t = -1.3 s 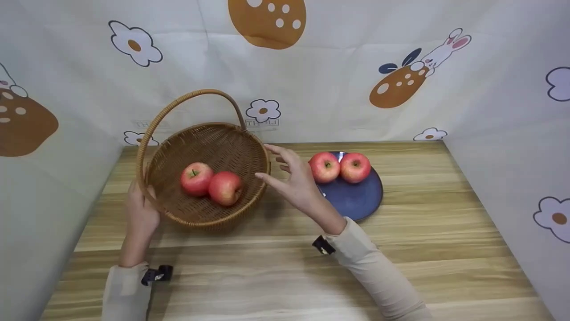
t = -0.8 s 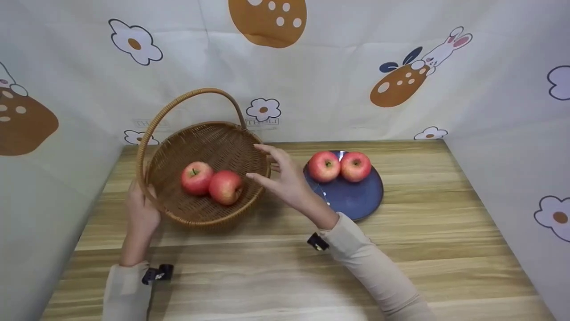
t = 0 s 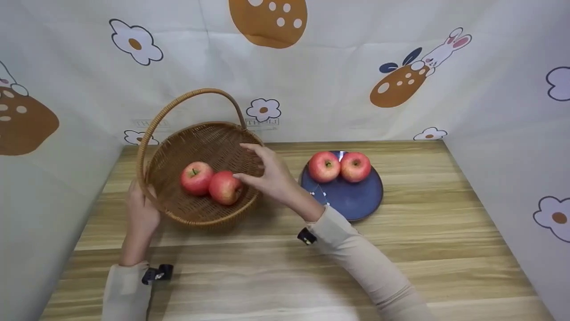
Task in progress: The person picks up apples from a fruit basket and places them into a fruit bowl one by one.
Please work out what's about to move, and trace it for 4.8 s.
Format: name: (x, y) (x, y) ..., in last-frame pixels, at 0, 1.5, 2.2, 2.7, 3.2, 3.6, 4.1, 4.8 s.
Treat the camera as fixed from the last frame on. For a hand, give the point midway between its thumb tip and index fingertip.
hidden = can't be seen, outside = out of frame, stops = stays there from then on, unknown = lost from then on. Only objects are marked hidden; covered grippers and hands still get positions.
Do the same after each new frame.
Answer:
right hand: (234, 163) (214, 166) (216, 178) (216, 185) (217, 189) (216, 188) (214, 186) (212, 185)

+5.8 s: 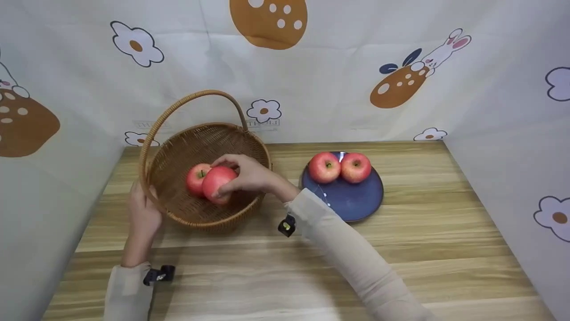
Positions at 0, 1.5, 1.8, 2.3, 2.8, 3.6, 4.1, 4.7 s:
red apple: (220, 185) (218, 181) (219, 181) (225, 181) (231, 184) (240, 187) (248, 189) (260, 192)
right hand: (210, 184) (207, 179) (209, 178) (216, 178) (224, 182) (233, 184) (242, 186) (255, 189)

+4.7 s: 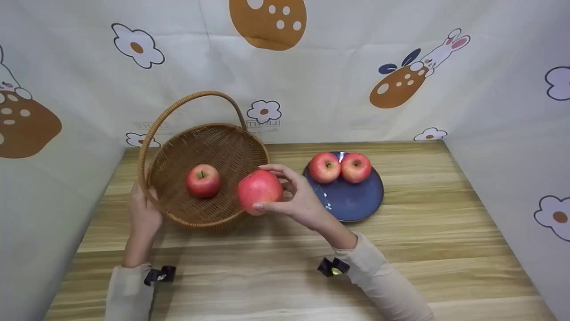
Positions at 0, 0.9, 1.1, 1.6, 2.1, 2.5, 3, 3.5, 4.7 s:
red apple: (260, 192) (275, 196) (279, 196) (287, 198) (292, 198) (298, 198) (308, 197) (318, 197) (336, 201)
right hand: (255, 189) (269, 193) (273, 193) (281, 196) (288, 195) (293, 196) (305, 197) (317, 197) (335, 202)

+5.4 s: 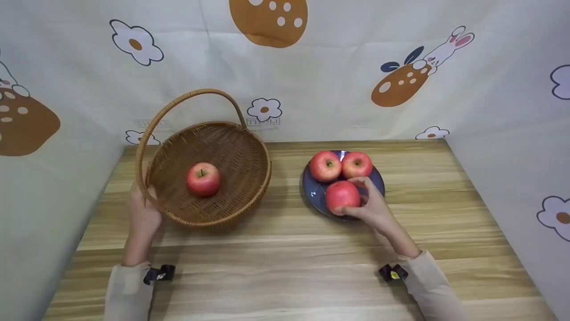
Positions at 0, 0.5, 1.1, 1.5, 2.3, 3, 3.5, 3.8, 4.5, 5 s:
right hand: (340, 198) (341, 199) (338, 201) (338, 197) (341, 192) (334, 180) (319, 176) (309, 174) (278, 167) (263, 166)

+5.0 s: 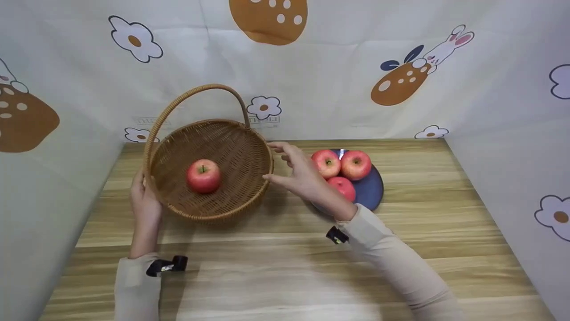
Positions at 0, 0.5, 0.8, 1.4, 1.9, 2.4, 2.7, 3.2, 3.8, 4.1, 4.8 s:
right hand: (262, 163) (246, 163) (240, 163) (231, 160) (223, 160) (217, 161) (215, 161) (210, 162) (210, 164) (206, 164) (201, 166)

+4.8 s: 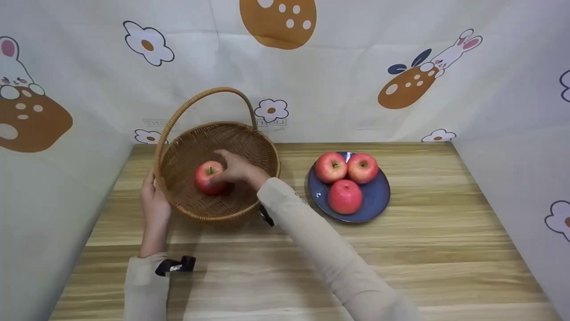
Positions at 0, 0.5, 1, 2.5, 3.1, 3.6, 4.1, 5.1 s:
red apple: (211, 177) (211, 178) (211, 182) (214, 189) (214, 186) (215, 181) (216, 177) (219, 176)
right hand: (209, 167) (205, 175) (206, 178) (203, 189) (204, 185) (205, 181) (207, 178) (209, 177)

